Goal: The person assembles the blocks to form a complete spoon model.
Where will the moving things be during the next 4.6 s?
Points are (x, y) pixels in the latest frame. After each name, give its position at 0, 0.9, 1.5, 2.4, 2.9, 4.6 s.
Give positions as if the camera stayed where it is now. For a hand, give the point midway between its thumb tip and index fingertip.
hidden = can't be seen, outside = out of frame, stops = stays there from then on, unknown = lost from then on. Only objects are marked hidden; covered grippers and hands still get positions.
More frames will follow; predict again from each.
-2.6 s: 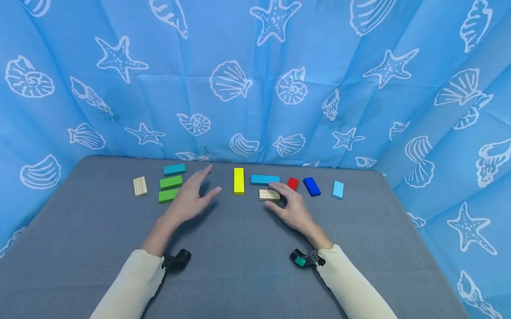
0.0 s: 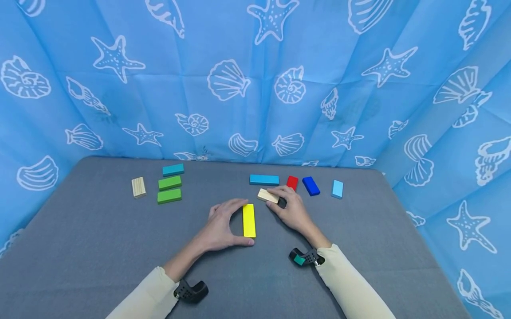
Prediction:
natural wood block: (268, 197) (268, 197) (264, 196) (248, 199) stops
right hand: (272, 197) (273, 197) (270, 196) (254, 198) stops

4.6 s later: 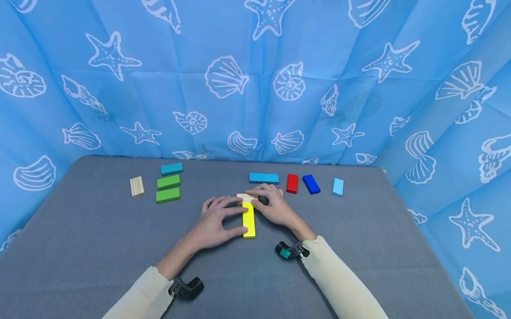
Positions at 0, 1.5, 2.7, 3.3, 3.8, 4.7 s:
light blue block: (338, 186) (338, 186) (338, 186) (338, 187) (337, 185) (273, 213)
right hand: (254, 197) (297, 180) (341, 185) (343, 187) (344, 185) (277, 212)

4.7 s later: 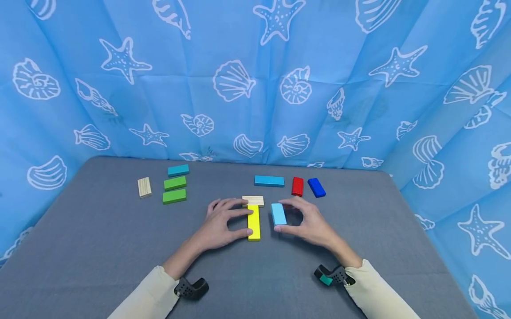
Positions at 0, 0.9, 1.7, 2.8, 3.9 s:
light blue block: (279, 215) (261, 251) (257, 253) stops
right hand: (282, 215) (264, 252) (267, 252) (271, 240) (322, 186)

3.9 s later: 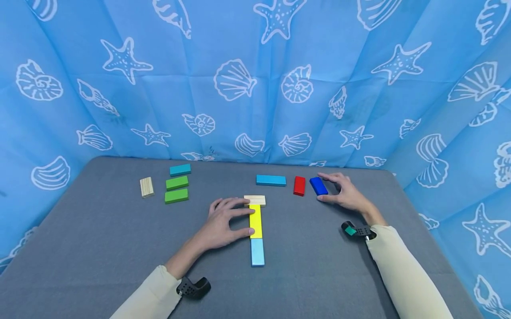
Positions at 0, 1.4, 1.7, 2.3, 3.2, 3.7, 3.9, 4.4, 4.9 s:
dark blue block: (319, 186) (302, 200) (285, 217) (263, 258) (259, 281) stops
right hand: (324, 186) (306, 199) (288, 216) (264, 256) (258, 280) (257, 282) (257, 282) (267, 253) (281, 196)

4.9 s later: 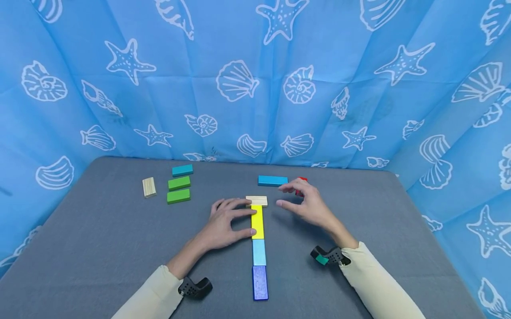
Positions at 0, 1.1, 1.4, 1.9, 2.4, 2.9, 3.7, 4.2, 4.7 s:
long turquoise block: (272, 181) (273, 181) (273, 181) (271, 179) (261, 181) (257, 187) stops
right hand: (283, 197) (289, 179) (290, 181) (288, 178) (279, 181) (275, 187) (275, 191) unknown

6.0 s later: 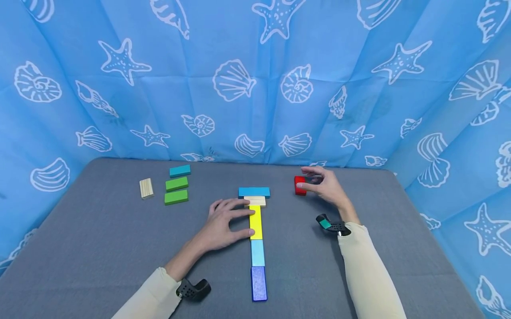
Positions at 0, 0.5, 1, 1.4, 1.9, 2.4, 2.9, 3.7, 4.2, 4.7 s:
red block: (300, 185) (300, 185) (300, 186) (295, 182) (278, 181) (268, 178) stops
right hand: (305, 177) (308, 185) (308, 185) (302, 183) (285, 179) (276, 177) (275, 178) (276, 176) (272, 184) (271, 186)

